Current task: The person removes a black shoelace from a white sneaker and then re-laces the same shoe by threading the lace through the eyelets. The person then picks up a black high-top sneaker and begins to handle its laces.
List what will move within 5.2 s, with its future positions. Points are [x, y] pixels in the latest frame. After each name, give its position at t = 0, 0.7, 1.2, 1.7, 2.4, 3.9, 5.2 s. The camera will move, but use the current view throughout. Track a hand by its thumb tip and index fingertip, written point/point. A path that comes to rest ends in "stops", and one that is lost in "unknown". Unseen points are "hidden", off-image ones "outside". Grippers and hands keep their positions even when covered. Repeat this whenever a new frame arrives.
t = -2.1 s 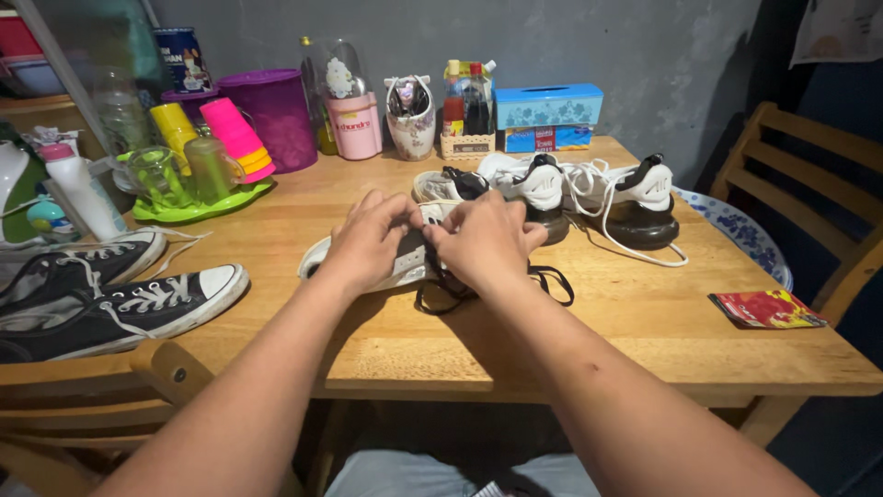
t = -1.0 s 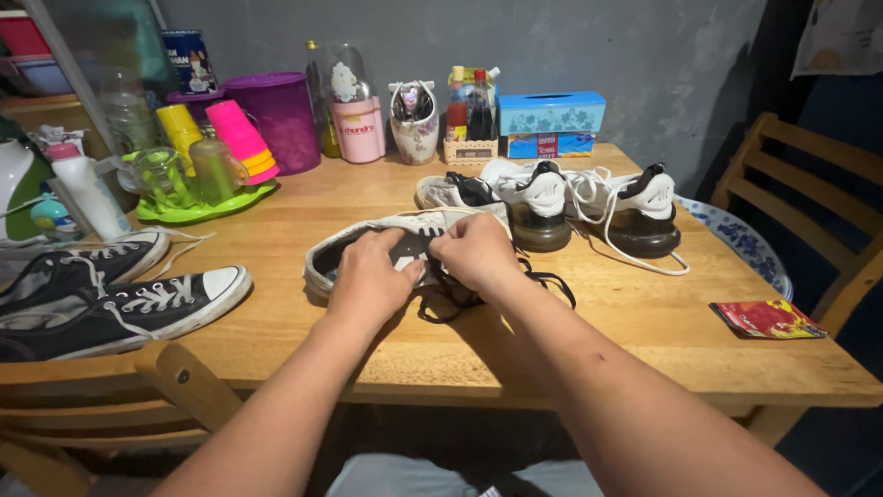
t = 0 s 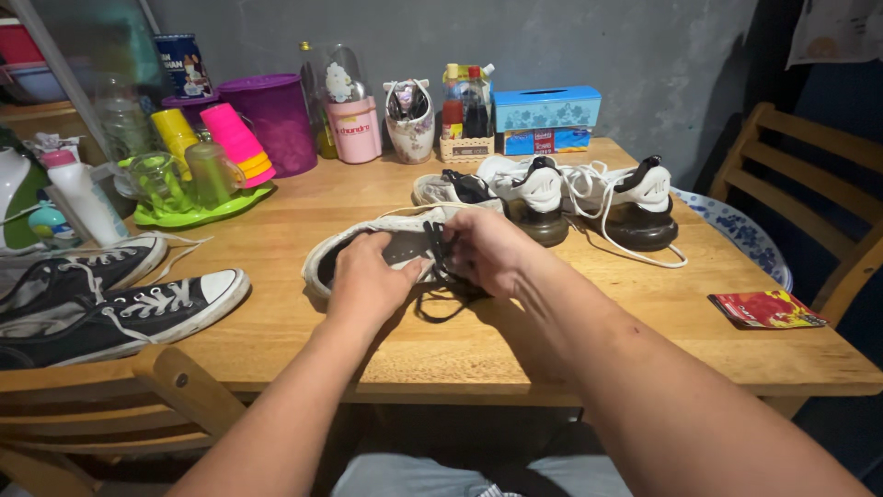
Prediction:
black shoelace: [446, 280] [465, 279] [478, 287] [470, 286] [452, 300] [463, 303] [506, 271]
left hand: [419, 263]/[387, 237] [417, 268]/[389, 245] [421, 273]/[396, 247] [423, 269]/[398, 240] [435, 256]/[441, 255] [452, 274]/[441, 267] [446, 268]/[443, 266]
right hand: [444, 227]/[446, 237] [453, 209]/[469, 219] [487, 262]/[485, 258] [507, 197]/[519, 210] [466, 277]/[459, 251] [456, 265]/[449, 246] [611, 131]/[615, 134]

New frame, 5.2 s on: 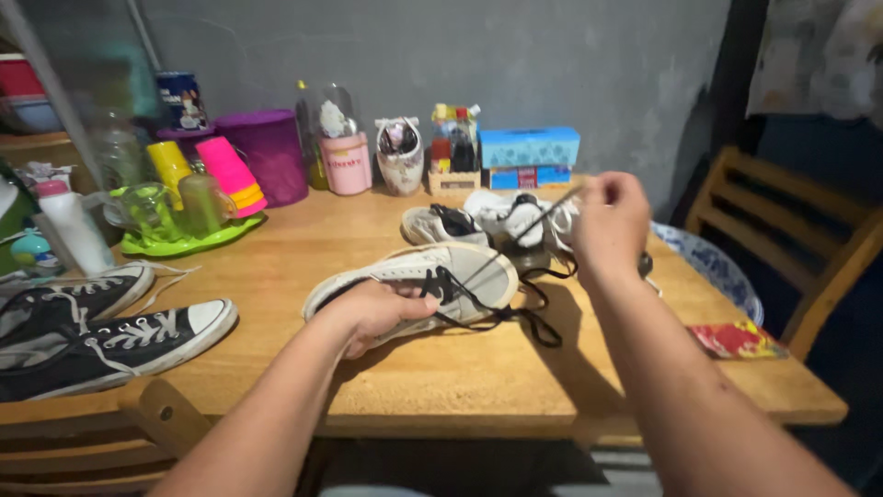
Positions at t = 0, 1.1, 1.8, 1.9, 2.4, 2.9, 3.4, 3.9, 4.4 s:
black shoelace: [494, 309] [544, 318] [546, 320] [546, 319] [545, 316] [545, 313] [545, 315] [483, 324] [476, 337]
left hand: [436, 306]/[433, 303] [429, 300]/[431, 295] [417, 275]/[426, 287] [414, 273]/[426, 277] [429, 295]/[431, 297] [438, 291]/[439, 300] [425, 299]/[429, 299] [433, 295]/[431, 290] [417, 293]/[408, 264]
right hand: [590, 180]/[595, 182] [436, 311]/[434, 294] [442, 308]/[443, 298] [442, 305]/[441, 294] [436, 309]/[439, 297] [445, 303]/[452, 290] [441, 307]/[453, 299] [486, 274]/[478, 286] [456, 263]/[471, 261]

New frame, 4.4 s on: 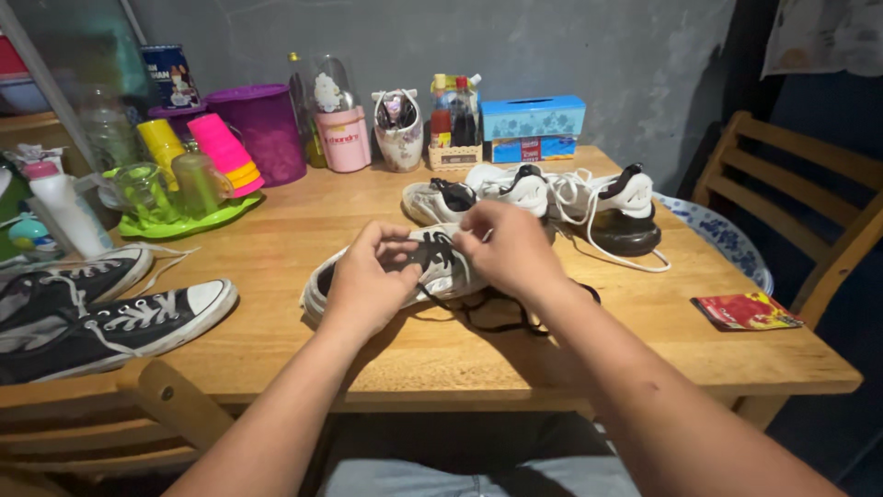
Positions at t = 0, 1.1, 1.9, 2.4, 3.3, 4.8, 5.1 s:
black shoelace: [477, 311] [462, 295] [482, 290] [469, 305] [472, 299] [481, 313] [482, 315]
left hand: [417, 268]/[407, 238] [426, 246]/[405, 239] [426, 277]/[393, 238] [429, 280]/[394, 239] [428, 274]/[392, 239] [417, 245]/[404, 227] [420, 241]/[405, 224]
right hand: [455, 236]/[471, 234] [466, 225]/[447, 235] [489, 231]/[498, 232] [438, 247]/[446, 250] [429, 244]/[446, 241] [446, 242]/[446, 224] [442, 249]/[434, 234]

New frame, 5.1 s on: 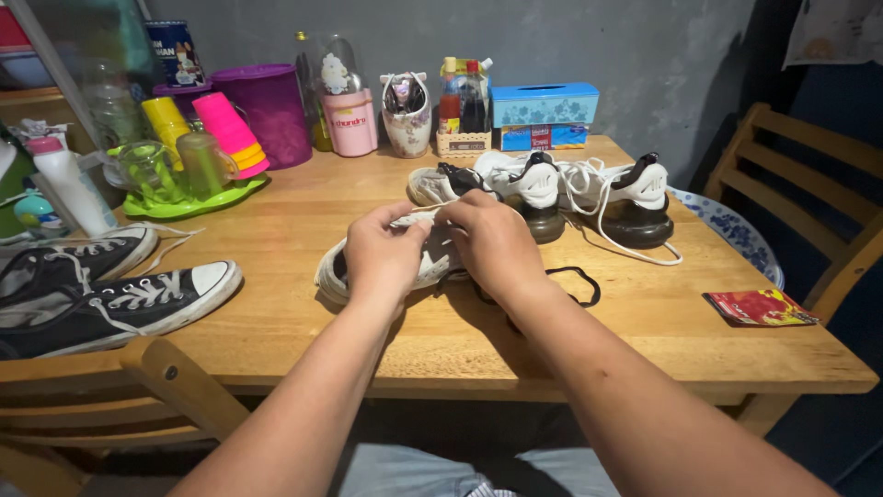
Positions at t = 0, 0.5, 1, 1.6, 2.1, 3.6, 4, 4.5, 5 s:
black shoelace: [490, 300] [552, 279] [501, 297] [494, 299] [493, 297] stops
left hand: [428, 223]/[413, 206] [426, 229]/[415, 214] [430, 240]/[413, 238] [438, 242]/[434, 228] [441, 230]/[439, 231] [441, 228]/[434, 232] [442, 222]/[436, 225] [446, 227]/[441, 228] [449, 217]/[444, 227]
right hand: [450, 232]/[443, 216] [451, 234]/[447, 227] [458, 222]/[462, 221] [449, 222]/[454, 221] [452, 222]/[456, 222] [450, 226]/[447, 214] [453, 225]/[446, 214] [446, 214]/[449, 211] [447, 211]/[451, 209]

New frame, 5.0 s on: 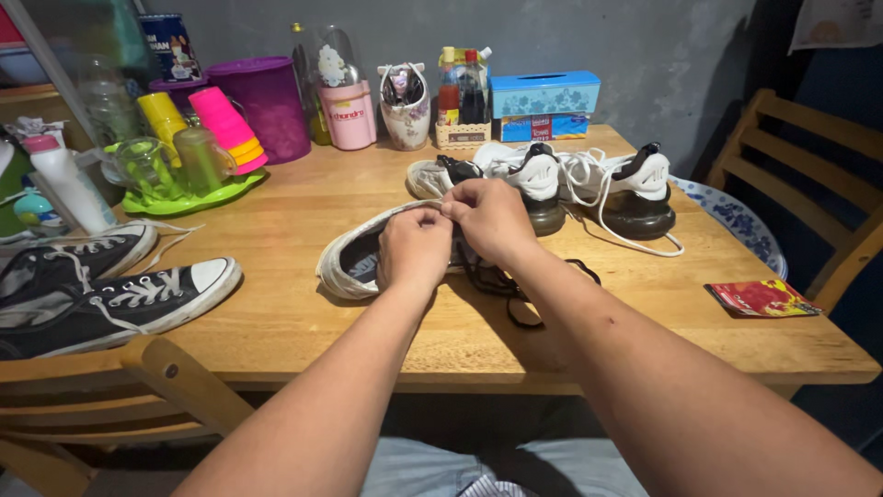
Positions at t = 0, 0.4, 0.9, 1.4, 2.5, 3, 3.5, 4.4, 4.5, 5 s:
white low-top sneaker: [410, 246] [413, 246] [407, 249] [409, 242] [415, 239] [412, 242] [409, 232] [406, 211] [391, 209] [359, 198]
black shoelace: [497, 286] [496, 286] [497, 286] [492, 281] [497, 279] [496, 285] [489, 283] [497, 274] [504, 268] [512, 284]
left hand: [448, 210]/[443, 221] [440, 218]/[435, 220] [442, 222]/[431, 235] [442, 215]/[431, 214] [419, 208]/[429, 215] [414, 203]/[444, 212] [400, 198]/[426, 203] [385, 179]/[393, 204] [373, 176]/[381, 204] [362, 166]/[368, 207]
right hand: [446, 205]/[450, 202] [446, 204]/[449, 201] [443, 206]/[448, 207] [445, 200]/[448, 197] [508, 174]/[505, 177] [456, 220]/[475, 209] [456, 214]/[473, 213] [471, 193]/[468, 209] [484, 187]/[487, 201] [561, 140]/[553, 168]

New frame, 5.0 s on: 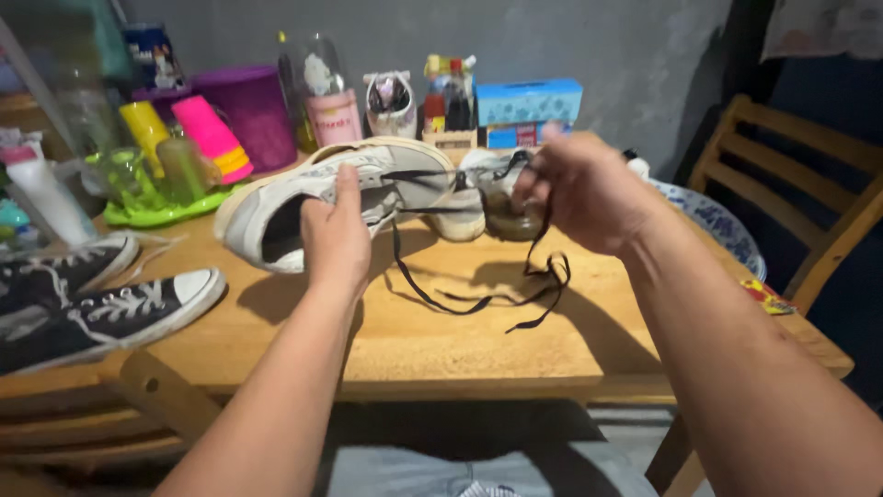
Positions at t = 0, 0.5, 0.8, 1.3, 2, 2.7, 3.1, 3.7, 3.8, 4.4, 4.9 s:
white low-top sneaker: [345, 200] [314, 145] [286, 156] [279, 120] [308, 51] [336, 46] [361, 143] [330, 201] [324, 200] [307, 149] [335, 155]
black shoelace: [497, 283] [470, 252] [478, 196] [479, 247] [450, 238] [491, 243] [488, 283] [574, 214] [590, 207] [480, 261] [452, 259]
left hand: [348, 169]/[355, 209] [344, 117]/[334, 141] [280, 105]/[277, 137] [319, 86]/[308, 103] [382, 16]/[376, 77] [395, 29]/[391, 66] [406, 128]/[405, 138] [342, 177]/[336, 201] [343, 180]/[333, 198] [344, 124]/[332, 132] [419, 140]/[396, 116]
right hand: [542, 141]/[535, 168] [593, 150]/[599, 168] [706, 166]/[724, 191] [651, 159]/[653, 165] [452, 78]/[452, 112] [459, 79]/[455, 116] [481, 159]/[484, 181] [668, 138]/[674, 162] [717, 130]/[721, 154] [517, 171]/[546, 161] [456, 140]/[461, 151]

